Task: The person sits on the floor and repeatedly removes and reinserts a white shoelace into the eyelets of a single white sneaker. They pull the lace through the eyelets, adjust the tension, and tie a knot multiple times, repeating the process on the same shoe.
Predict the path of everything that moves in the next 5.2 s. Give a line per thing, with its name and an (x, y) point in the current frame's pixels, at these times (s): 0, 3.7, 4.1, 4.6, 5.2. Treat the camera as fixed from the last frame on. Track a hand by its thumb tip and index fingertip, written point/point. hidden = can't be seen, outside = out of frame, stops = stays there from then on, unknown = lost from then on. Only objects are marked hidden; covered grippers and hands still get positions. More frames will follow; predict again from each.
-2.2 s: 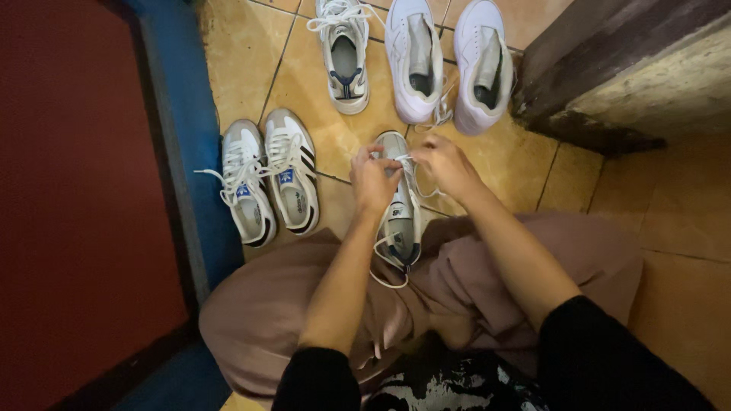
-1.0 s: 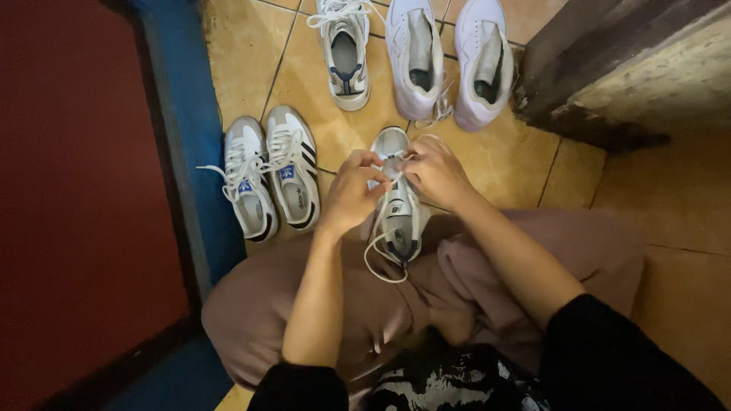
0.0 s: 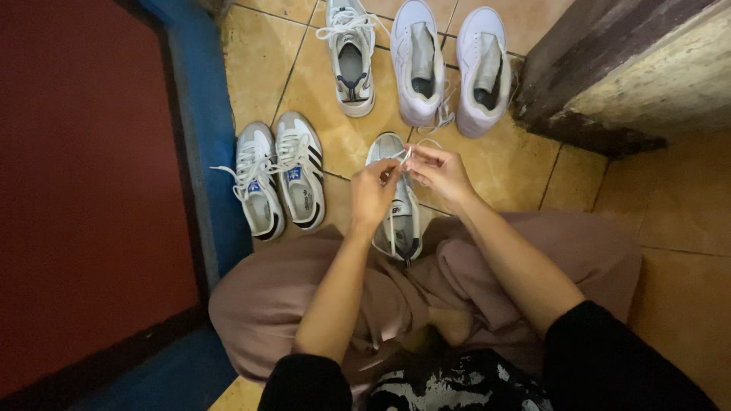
white and grey sneaker with navy heel: (395, 199) (399, 215) (402, 209) (395, 206) (394, 206)
white shoelace: (403, 162) (465, 139) (399, 166) (386, 172) (382, 179)
left hand: (400, 168)/(397, 164) (415, 169)/(413, 148) (392, 169)/(391, 151) (370, 174)/(368, 170) (373, 181)/(371, 179)

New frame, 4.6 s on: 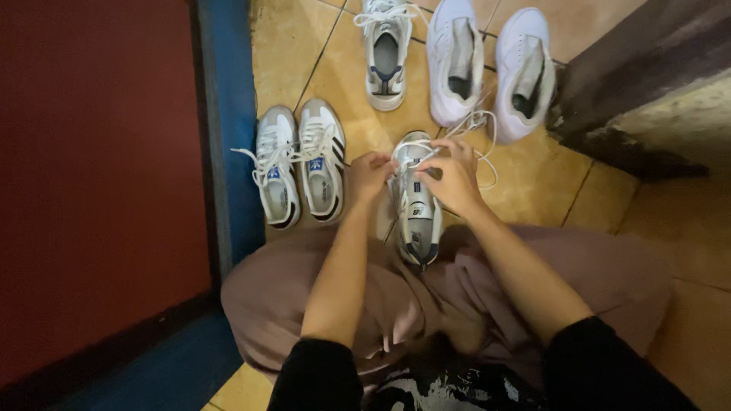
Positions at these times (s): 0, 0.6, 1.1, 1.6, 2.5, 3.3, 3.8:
white shoelace: (412, 162) (407, 169) (405, 170) (406, 170) (421, 168) (428, 169) (428, 160)
left hand: (395, 162)/(393, 159) (397, 170)/(395, 168) (394, 168)/(391, 167) (399, 169)/(396, 167) (411, 177)/(404, 170) stops
right hand: (419, 175)/(422, 167) (411, 185)/(413, 174) (411, 186)/(413, 176) (413, 181)/(412, 173) (425, 208)/(425, 204) (573, 249)/(570, 269) (425, 184)/(428, 174)

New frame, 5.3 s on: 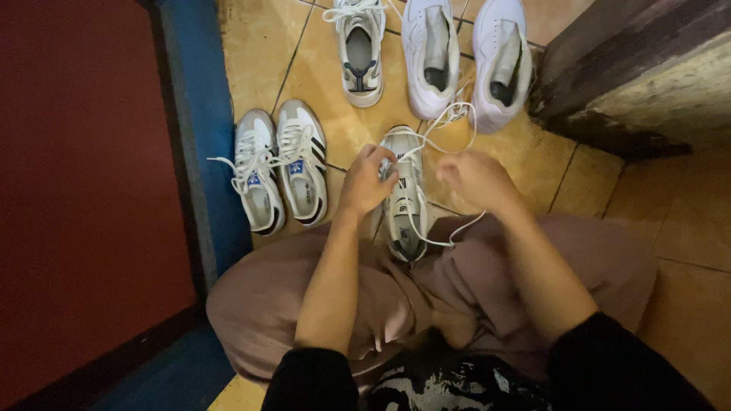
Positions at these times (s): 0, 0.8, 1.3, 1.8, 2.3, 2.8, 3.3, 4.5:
white shoelace: (410, 166) (407, 168) (412, 169) (408, 168) (407, 173) (398, 172) (406, 200) (403, 177)
left hand: (394, 173)/(392, 163) (404, 178)/(400, 168) (405, 177)/(404, 166) (405, 178)/(404, 166) (398, 183)/(398, 179) (384, 159)/(388, 153) (394, 141)/(402, 133) (386, 168)/(390, 168)
right hand: (437, 178)/(443, 173) (402, 141)/(400, 132) (427, 162)/(425, 157) (414, 165)/(411, 160) (409, 181)/(414, 163) (404, 189)/(405, 184) (393, 362)/(389, 368) (419, 158)/(413, 155)

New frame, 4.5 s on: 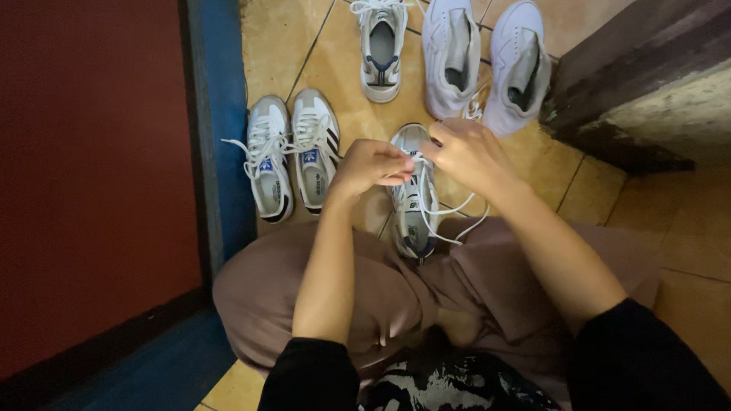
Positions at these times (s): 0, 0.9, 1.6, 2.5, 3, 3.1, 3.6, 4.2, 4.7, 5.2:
white shoelace: (420, 171) (406, 167) (404, 155) (425, 201) (427, 201) (425, 197) (415, 195) (426, 195) stops
left hand: (404, 162)/(407, 162) (395, 169)/(389, 162) (399, 144)/(397, 149) (417, 143)/(415, 138) (416, 145)/(416, 140) (414, 144)/(414, 138) (406, 146)/(404, 141) (426, 182)/(427, 172) (427, 181)/(429, 170) (424, 176)/(429, 165)
right hand: (438, 154)/(432, 150) (409, 180)/(408, 169) (409, 196)/(416, 183) (439, 397)/(426, 403) (438, 386)/(427, 389) (444, 326)/(437, 322) (461, 156)/(466, 147) (449, 171)/(449, 166) (449, 170)/(446, 168) (440, 176)/(440, 171)

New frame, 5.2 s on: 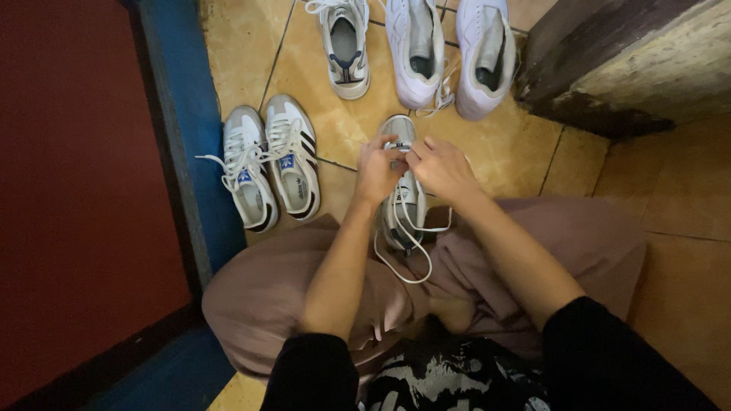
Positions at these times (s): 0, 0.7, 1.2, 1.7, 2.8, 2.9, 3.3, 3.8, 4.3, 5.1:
white shoelace: (403, 187) (399, 180) (406, 171) (409, 169) (404, 163) (403, 163) (399, 164) (397, 163) (389, 165) (416, 248)
left hand: (404, 167)/(407, 156) (391, 147)/(396, 135) (394, 143)/(400, 131) (395, 143)/(399, 130) (403, 197)/(396, 186) (404, 195)/(397, 187) (403, 195)/(397, 187) (405, 197)/(401, 184) (404, 198)/(400, 179) (398, 198)/(396, 192)
right hand: (418, 165)/(418, 160) (406, 168)/(406, 165) (519, 181)/(507, 178) (655, 172)/(637, 155) (415, 174)/(416, 172) (415, 172)/(416, 171) (412, 176)/(409, 172) (403, 169)/(401, 163) (387, 161)/(385, 154) (153, 144)/(152, 146)

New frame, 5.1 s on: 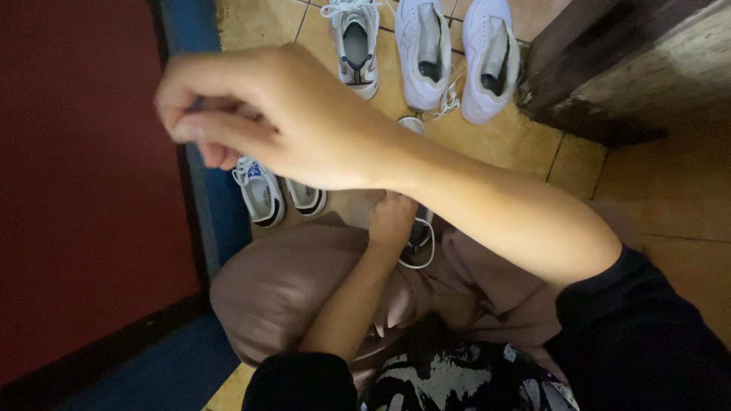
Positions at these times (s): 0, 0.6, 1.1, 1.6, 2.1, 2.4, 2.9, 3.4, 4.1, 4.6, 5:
white and grey sneaker with navy heel: (416, 199) (410, 185) (409, 183) (410, 187) (403, 185) (404, 185) (412, 181) (405, 185) stops
white shoelace: (427, 242) (406, 161) (405, 164) (409, 163) (402, 162) (402, 166) (413, 178) (411, 186) (408, 189) (409, 198) (416, 187)
left hand: (407, 201)/(405, 195) (406, 174)/(388, 173) (407, 205)/(397, 202) (419, 216)/(416, 212) (406, 217)/(398, 216) (401, 190)/(387, 185) (404, 165)/(410, 156) (402, 164)/(404, 155) (404, 157)/(394, 154) (406, 169)/(402, 161) (407, 174)/(403, 170)
right hand: (184, 134)/(183, 136) (439, 106)/(434, 100) (422, 153)/(420, 150) (418, 154)/(410, 139) (412, 156)/(404, 142) (417, 159)/(415, 157) (419, 229)/(418, 226) (425, 221)/(426, 220) (424, 222)/(427, 219) (418, 205)/(420, 200) (420, 175)/(420, 167)

